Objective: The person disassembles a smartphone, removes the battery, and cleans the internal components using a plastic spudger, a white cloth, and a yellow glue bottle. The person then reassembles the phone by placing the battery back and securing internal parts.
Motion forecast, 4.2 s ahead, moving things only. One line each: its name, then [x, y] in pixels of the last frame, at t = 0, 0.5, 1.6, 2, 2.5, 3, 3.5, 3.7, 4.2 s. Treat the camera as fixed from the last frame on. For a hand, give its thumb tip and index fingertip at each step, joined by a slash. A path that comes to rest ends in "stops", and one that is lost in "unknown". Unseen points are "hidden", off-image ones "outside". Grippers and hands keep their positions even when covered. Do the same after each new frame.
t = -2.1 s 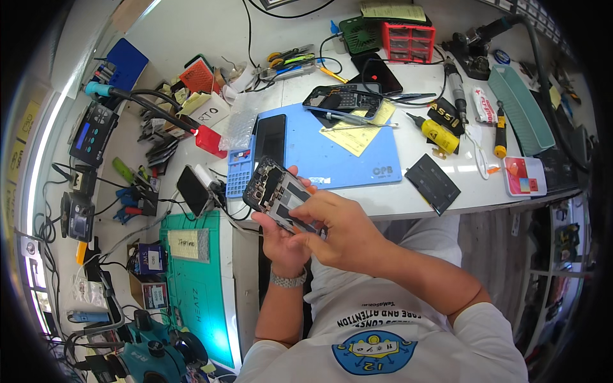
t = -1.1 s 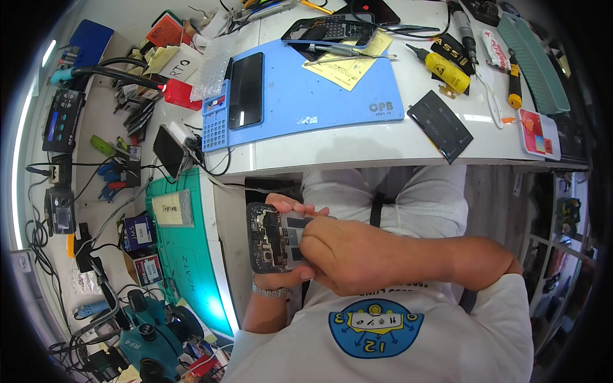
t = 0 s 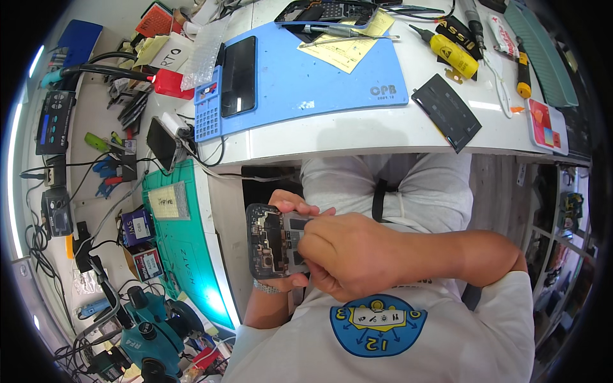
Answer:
opened smartphone: [285, 241] [279, 243] [290, 252] [291, 247] [297, 247] [324, 232] [325, 225] [327, 222] [333, 222]
left hand: [304, 290]/[287, 205] [298, 293]/[279, 206] [314, 295]/[297, 212] [316, 284]/[290, 206] [325, 282]/[293, 204] [340, 244]/[328, 210] [344, 238]/[327, 204] [344, 237]/[328, 202] [346, 235]/[333, 204]
right hand: [311, 276]/[315, 259] [317, 275]/[311, 260] [310, 280]/[314, 266] [313, 263]/[318, 252] [331, 275]/[324, 262] [342, 241]/[343, 233] [343, 210]/[347, 208] [342, 204]/[346, 202] [349, 198]/[356, 197]

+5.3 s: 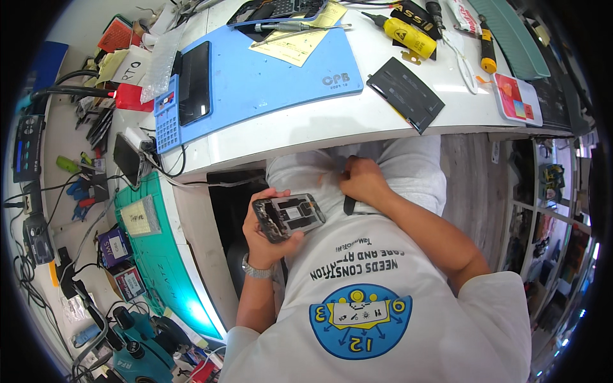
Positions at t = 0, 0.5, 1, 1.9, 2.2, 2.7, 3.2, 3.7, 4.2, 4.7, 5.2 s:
opened smartphone: [288, 216] [238, 222] [252, 217] [258, 215] [259, 215] [255, 214] [256, 217] [264, 218] [274, 224] stops
left hand: [301, 233]/[273, 190] [192, 217]/[229, 181] [210, 202]/[253, 183] [217, 199]/[258, 184] [216, 197]/[259, 184] [213, 197]/[256, 181] [211, 199]/[258, 182] [216, 201]/[262, 181] [236, 206]/[270, 180] [235, 206]/[269, 180] [245, 210]/[272, 179]
right hand: [345, 175]/[350, 170] [316, 215]/[309, 204] [294, 254]/[268, 244] [292, 252]/[278, 236] [292, 251]/[274, 228] [296, 254]/[277, 243] [296, 259]/[280, 253] [288, 215]/[276, 197] [288, 198]/[264, 164] [286, 198]/[265, 159] [286, 199]/[257, 159]

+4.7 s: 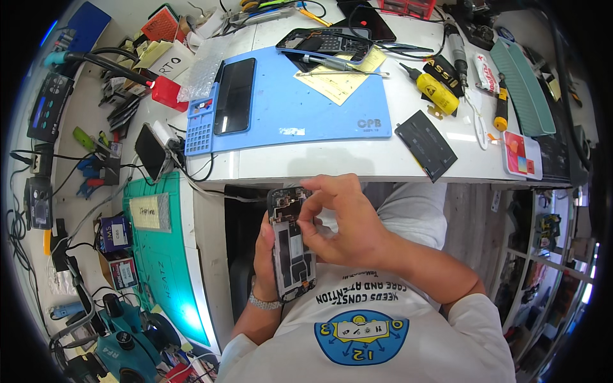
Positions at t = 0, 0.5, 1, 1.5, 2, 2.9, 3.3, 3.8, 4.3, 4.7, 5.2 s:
opened smartphone: [291, 245] [297, 246] [294, 240] [295, 240] [296, 241] [265, 231] [248, 224] [261, 224] [266, 228] [275, 225] [306, 215]
left hand: [258, 222]/[291, 203] [270, 227]/[296, 203] [255, 221]/[288, 198] [256, 222]/[295, 202] [253, 221]/[293, 202] [220, 218]/[265, 193] [197, 213]/[247, 180] [213, 211]/[263, 183] [222, 226]/[269, 193] [296, 242]/[235, 190] [332, 224]/[284, 193]
right hand: [308, 222]/[299, 185] [308, 224]/[293, 184] [305, 220]/[298, 186] [309, 236]/[296, 221] [313, 244]/[303, 233] [323, 258]/[308, 266] [294, 268]/[275, 258] [301, 270]/[281, 262] [297, 252]/[292, 245] [386, 171]/[388, 151] [388, 88]/[374, 71]

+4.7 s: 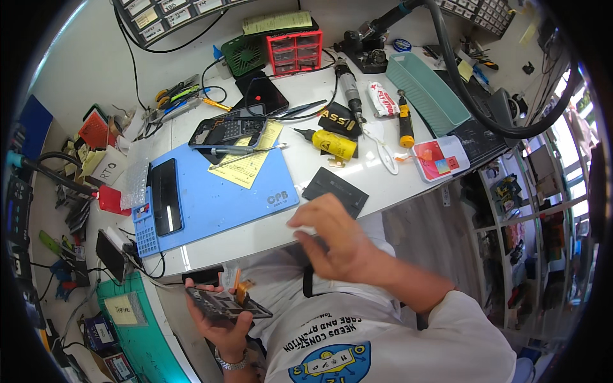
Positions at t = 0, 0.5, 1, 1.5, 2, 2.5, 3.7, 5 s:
opened smartphone: [228, 303] [253, 287] [250, 297] [234, 320] [257, 290] [263, 303] stops
thin metal pry tool: [249, 156] [245, 158] [258, 167] [258, 162] [256, 260] [258, 270] [313, 268] [307, 293]
left hand: [248, 313]/[187, 281] [279, 288]/[229, 273] [263, 305]/[216, 276] [184, 323]/[197, 287] [227, 293]/[248, 280] [284, 304]/[248, 282] [282, 298]/[254, 286] [280, 301]/[252, 288]
right hand: [299, 236]/[291, 222] [290, 155]/[274, 143] [291, 174]/[290, 160] [297, 167]/[291, 159] [271, 287]/[269, 278] [268, 290]/[272, 290] [280, 287]/[281, 283] [285, 290]/[284, 294]

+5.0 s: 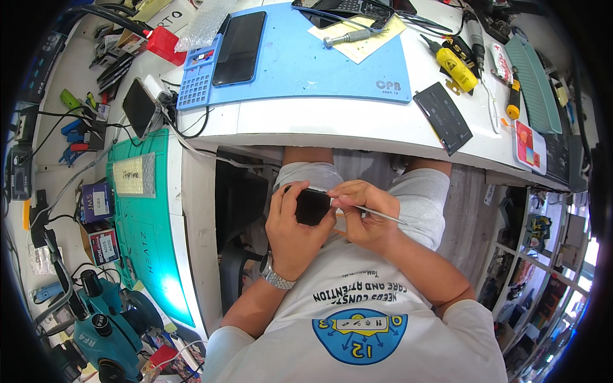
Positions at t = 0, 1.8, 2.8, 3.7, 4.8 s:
opened smartphone: [311, 206] [316, 212] [327, 201] [308, 202] [309, 205]
thin metal pry tool: [369, 211] [372, 185] [385, 200] [392, 179] [364, 237]
left hand: [328, 211]/[305, 183] [330, 217]/[308, 192] [337, 212]/[318, 180] [326, 209]/[302, 182] [330, 209]/[301, 186]
right hand: [343, 198]/[344, 201] [333, 203]/[334, 198] [346, 195]/[360, 195] [353, 187]/[359, 181] [337, 215]/[344, 215]

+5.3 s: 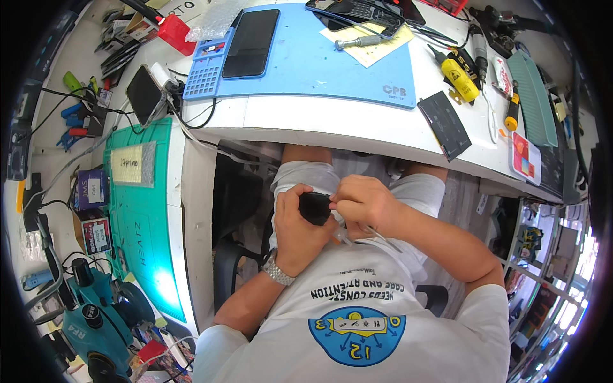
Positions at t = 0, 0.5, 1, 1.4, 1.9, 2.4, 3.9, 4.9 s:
opened smartphone: [315, 208] [312, 208] [310, 208] [304, 209] [301, 211] [297, 215] [293, 221] [295, 226]
thin metal pry tool: [370, 230] [377, 182] [369, 173] [366, 171] [355, 173] [345, 177] [348, 174] [345, 228]
left hand: [332, 214]/[308, 190] [326, 215]/[306, 189] [328, 210]/[305, 190] [324, 211]/[315, 197] [320, 213]/[311, 200] [313, 216]/[304, 205] [312, 221]/[304, 210] [313, 223]/[301, 212]
right hand: [344, 215]/[346, 210] [331, 197]/[349, 193] [324, 192]/[344, 190] [321, 194]/[341, 190] [316, 195]/[333, 193] [308, 198]/[324, 197] [306, 201]/[327, 199] [315, 219]/[325, 221]

